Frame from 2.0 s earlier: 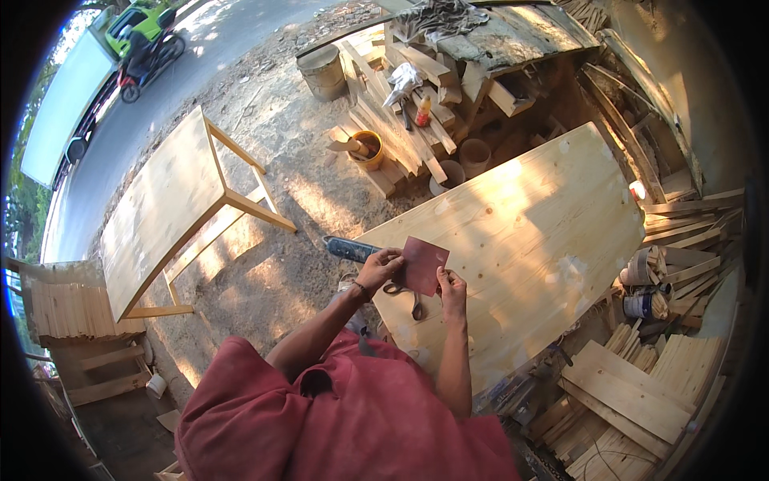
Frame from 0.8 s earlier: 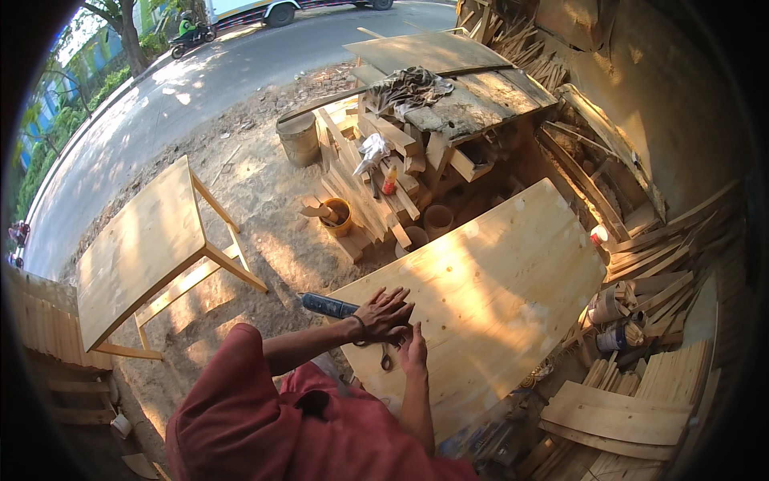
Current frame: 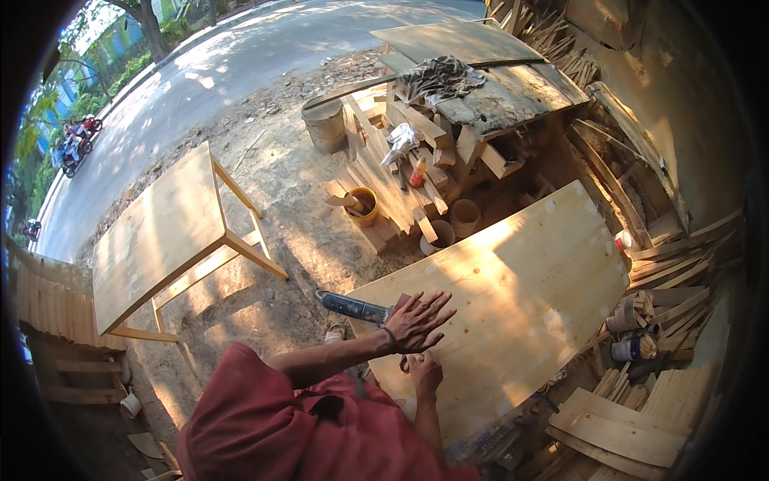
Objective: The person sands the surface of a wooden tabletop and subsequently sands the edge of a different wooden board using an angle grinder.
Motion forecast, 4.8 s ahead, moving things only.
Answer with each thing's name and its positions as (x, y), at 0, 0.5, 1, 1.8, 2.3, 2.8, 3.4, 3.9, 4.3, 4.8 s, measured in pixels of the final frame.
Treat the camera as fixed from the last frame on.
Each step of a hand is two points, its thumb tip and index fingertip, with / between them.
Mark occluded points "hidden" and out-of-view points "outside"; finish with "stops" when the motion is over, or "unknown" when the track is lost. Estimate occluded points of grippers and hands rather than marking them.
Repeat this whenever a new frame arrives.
blue angle grinder: (367, 311) (367, 311) (367, 314) (305, 281) (162, 273) (102, 312) (129, 238) (206, 162) (208, 150) (199, 127)
red-brown sandpaper sheet: (406, 310) (405, 308) (408, 321) (303, 233) (172, 232) (83, 284) (122, 196) (211, 148) (228, 154) (249, 139)
metal scissors: (406, 361) (405, 359) (440, 370) (335, 395) (244, 331) (143, 274) (204, 221) (234, 161) (215, 158) (190, 132)
left hand: (439, 334)/(451, 309) (435, 342)/(446, 316) (363, 332)/(372, 302) (278, 280)/(323, 288) (161, 291)/(185, 279) (105, 317)/(104, 306) (123, 237)/(136, 220) (192, 177)/(225, 177) (205, 171)/(229, 185) (238, 139)/(243, 140)
right hand: (410, 357)/(420, 354) (401, 358)/(413, 356) (441, 382)/(444, 383) (350, 405)/(348, 406) (290, 373)/(282, 366) (195, 312)/(201, 323) (221, 269)/(212, 261) (216, 210)/(241, 190) (202, 210)/(215, 203) (199, 181)/(215, 172)

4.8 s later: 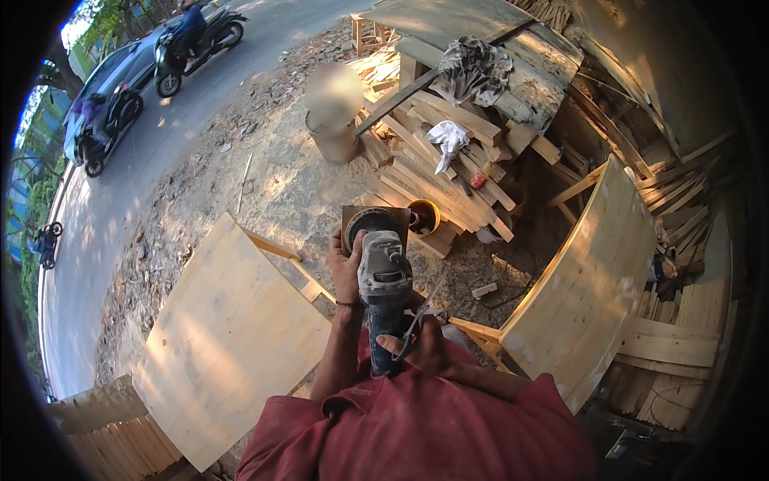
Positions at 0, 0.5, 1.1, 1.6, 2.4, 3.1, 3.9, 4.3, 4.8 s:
blue angle grinder: (384, 283) (406, 284) (414, 290) (412, 292) (397, 291) stops
red-brown sandpaper sheet: (374, 226) (389, 229) (401, 239) (405, 232) (415, 239) (409, 238) (412, 240) stops
metal scissors: (417, 320) (443, 316) (446, 321) (446, 322) (442, 278) (430, 272) (432, 276) (437, 276) (440, 272)
left hand: (359, 232)/(355, 226) (374, 245)/(378, 239) (388, 273)/(395, 261) (379, 255)/(400, 255) (416, 266)/(409, 253) (412, 260)/(406, 247) (416, 261)/(409, 249) stops
right hand: (381, 338)/(386, 309) (407, 339)/(411, 312) (411, 341)/(417, 314) (407, 346)/(414, 322) (428, 302)/(433, 274) (415, 294)/(421, 268) (417, 293)/(423, 267) (421, 293)/(425, 266) (427, 292)/(428, 269)

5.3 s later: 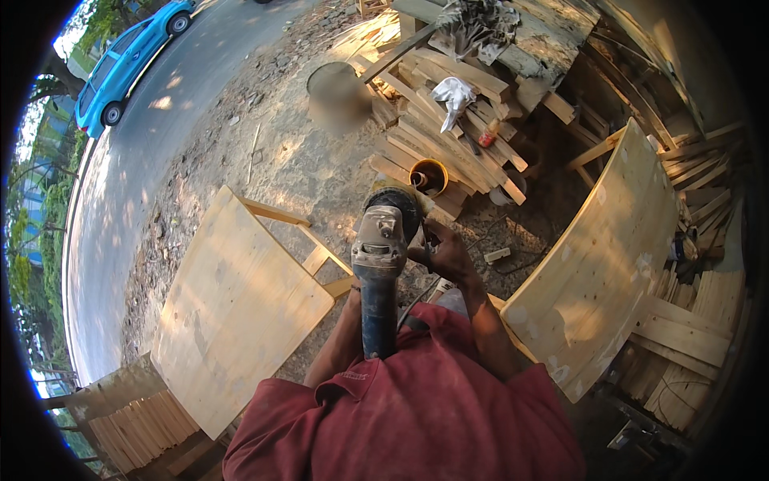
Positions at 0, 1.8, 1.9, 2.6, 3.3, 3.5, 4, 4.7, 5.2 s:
metal scissors: (425, 238) (431, 237) (430, 237) (429, 238) (429, 261) (434, 263) (437, 255) (440, 241) (443, 241)
left hand: (395, 229)/(392, 218) (395, 233)/(394, 216) (394, 233)/(392, 215) (406, 239)/(391, 224) (391, 231)/(387, 225) (391, 233)/(387, 224) (398, 231)/(390, 222) (406, 241)/(398, 226) (399, 244)/(396, 229)
right hand: (405, 255)/(416, 222) (410, 260)/(423, 233) (411, 261)/(423, 235) (409, 259)/(417, 222) (411, 285)/(427, 254) (413, 290)/(427, 258) (417, 278)/(426, 248) (422, 264)/(428, 231) (429, 268)/(435, 233)

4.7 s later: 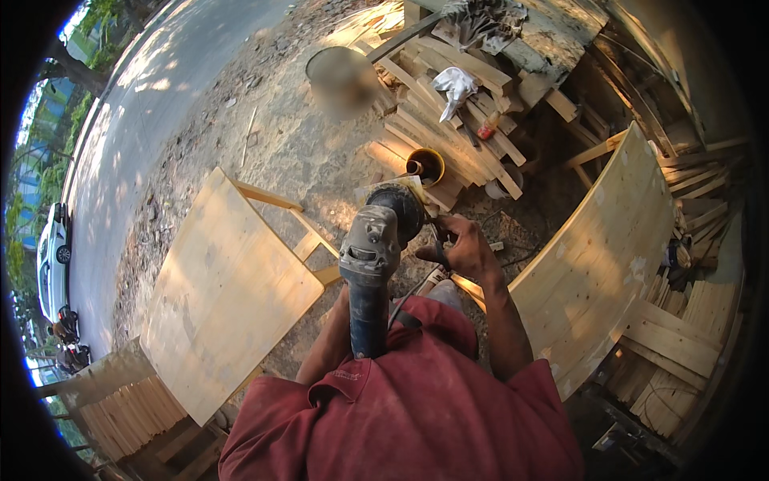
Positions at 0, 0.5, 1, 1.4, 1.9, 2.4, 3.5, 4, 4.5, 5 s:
right hand: (415, 256)/(423, 222) (422, 260)/(430, 224) (424, 258)/(435, 223) (424, 258)/(435, 231) (424, 256)/(432, 220) (423, 258)/(431, 221) (424, 251)/(430, 222) (424, 253)/(430, 206) (424, 256)/(434, 221) (417, 256)/(426, 211)

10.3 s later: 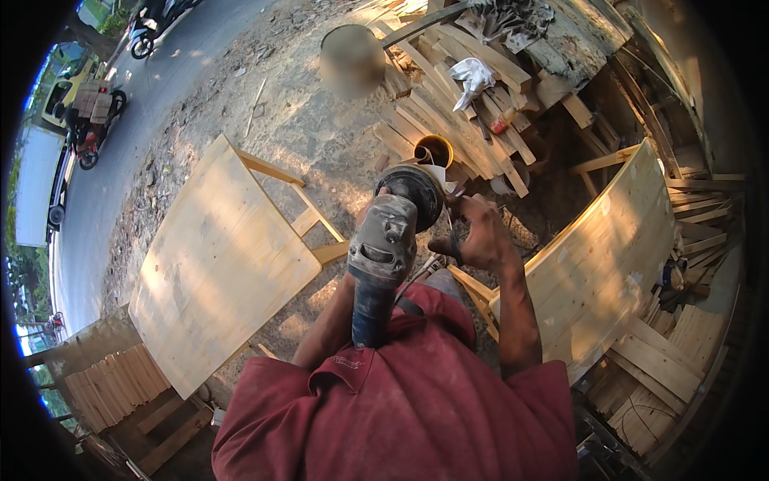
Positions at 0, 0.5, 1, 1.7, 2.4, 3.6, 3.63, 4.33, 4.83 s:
blue angle grinder: (382, 250) (381, 251) (387, 253) (380, 254) (378, 256) (370, 254) (370, 253) (383, 264) (382, 266)
red-brown sandpaper sheet: (413, 184) (414, 186) (420, 187) (409, 188) (407, 190) (398, 191) (397, 192) (413, 203) (410, 203)
metal scissors: (452, 221) (454, 217) (458, 222) (454, 225) (452, 225) (462, 233) (460, 234) (461, 228) (458, 220)
left hand: (410, 217)/(409, 195) (409, 220)/(408, 197) (409, 221)/(409, 196) (400, 223)/(401, 198) (391, 203)/(400, 196) (379, 202)/(393, 206) (379, 203)/(393, 206) (395, 205)/(406, 206) (398, 208)/(397, 201)
right hand: (426, 252)/(441, 199) (435, 254)/(447, 210) (434, 253)/(448, 205) (433, 259)/(445, 208) (433, 259)/(444, 210) (450, 277)/(444, 227) (448, 280)/(445, 230) (440, 260)/(449, 209) (446, 258)/(455, 217)

